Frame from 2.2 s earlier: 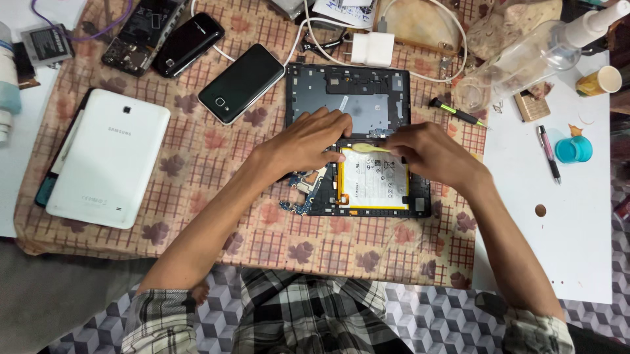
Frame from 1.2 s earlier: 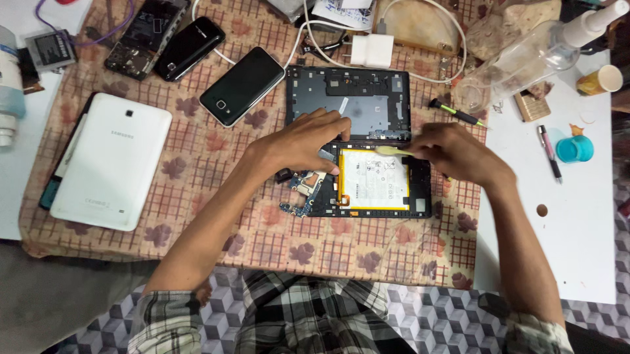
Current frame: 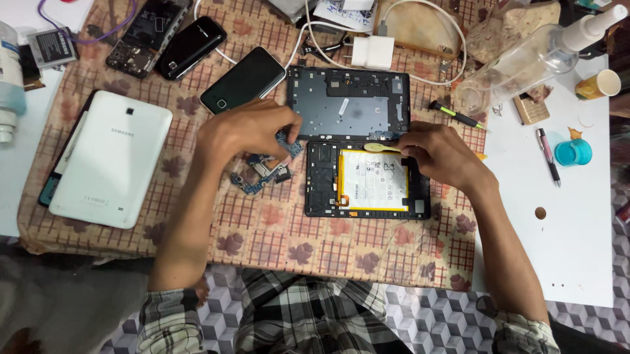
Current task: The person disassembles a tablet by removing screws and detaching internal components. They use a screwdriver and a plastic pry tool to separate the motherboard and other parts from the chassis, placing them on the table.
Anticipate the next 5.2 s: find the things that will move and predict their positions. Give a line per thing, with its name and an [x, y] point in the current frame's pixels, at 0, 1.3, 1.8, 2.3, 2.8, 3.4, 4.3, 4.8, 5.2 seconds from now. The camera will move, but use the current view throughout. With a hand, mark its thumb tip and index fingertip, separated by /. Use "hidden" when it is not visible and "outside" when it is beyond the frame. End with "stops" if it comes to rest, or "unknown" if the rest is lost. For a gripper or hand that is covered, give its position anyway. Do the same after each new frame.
yellow-green toothbrush with orange handle: [386, 148] [325, 175] [322, 172] [333, 204] [317, 207] [360, 216] [434, 214] [437, 211] [433, 161]
left hand: [276, 167]/[287, 145] [302, 145]/[302, 141] [311, 155]/[305, 136] stops
right hand: [414, 151]/[398, 148] [364, 196]/[343, 177] [361, 194]/[334, 170] [382, 221]/[339, 199] [344, 225]/[338, 213] [405, 226]/[380, 215] [456, 226]/[449, 223] [462, 224]/[453, 217] [447, 188]/[444, 179]

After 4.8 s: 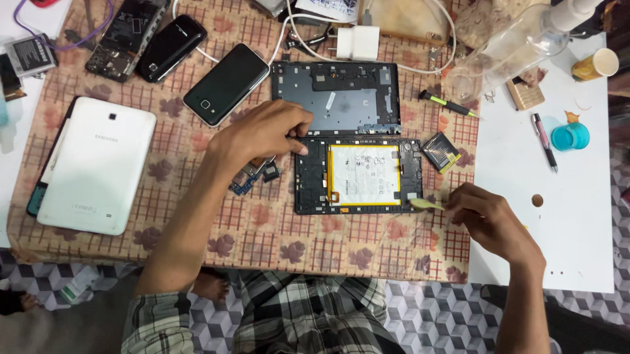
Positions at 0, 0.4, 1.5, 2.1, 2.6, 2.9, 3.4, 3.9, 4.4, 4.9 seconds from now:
yellow-green toothbrush with orange handle: [430, 205] [424, 154] [417, 197] [414, 202] [402, 128] [385, 122] [377, 180] [394, 145] [402, 141] [372, 149]
small narrow blue circuit board: [379, 128] [379, 128] [379, 128] [379, 128] [379, 128] [360, 135] [368, 140] [355, 136] stops
left hand: [304, 155]/[289, 138] [303, 155]/[289, 138] [303, 152]/[292, 135] [302, 154]/[293, 136] [310, 138]/[304, 134] [324, 136]/[320, 129] [347, 92]/[392, 112] [337, 91]/[387, 119] [338, 92]/[387, 127] [338, 100]/[393, 125]
right hand: [455, 217]/[446, 209] [439, 181]/[435, 172] [433, 237]/[424, 212] [432, 240]/[419, 225] [400, 141]/[407, 127] [387, 135]/[390, 129] [378, 148]/[383, 147] [393, 147]/[385, 133] [406, 144]/[402, 142] [389, 155]/[380, 149]

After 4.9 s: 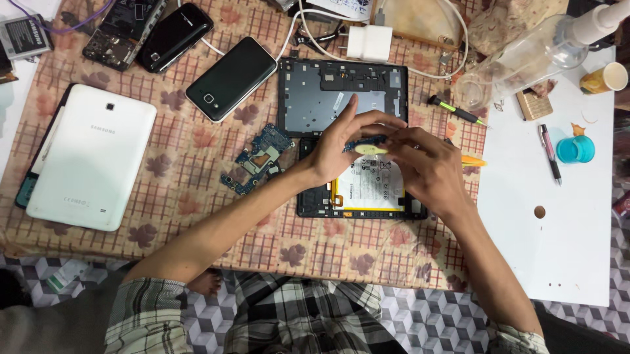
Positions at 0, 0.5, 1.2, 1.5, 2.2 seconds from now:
yellow-green toothbrush with orange handle: [379, 150] [366, 152] stops
left hand: [349, 100]/[401, 128] [342, 95]/[397, 121] [336, 89]/[394, 118] [339, 92]/[396, 121] [342, 93]/[395, 125]
right hand: [396, 157]/[388, 151] [386, 156]/[374, 153] [387, 152]/[378, 146] stops

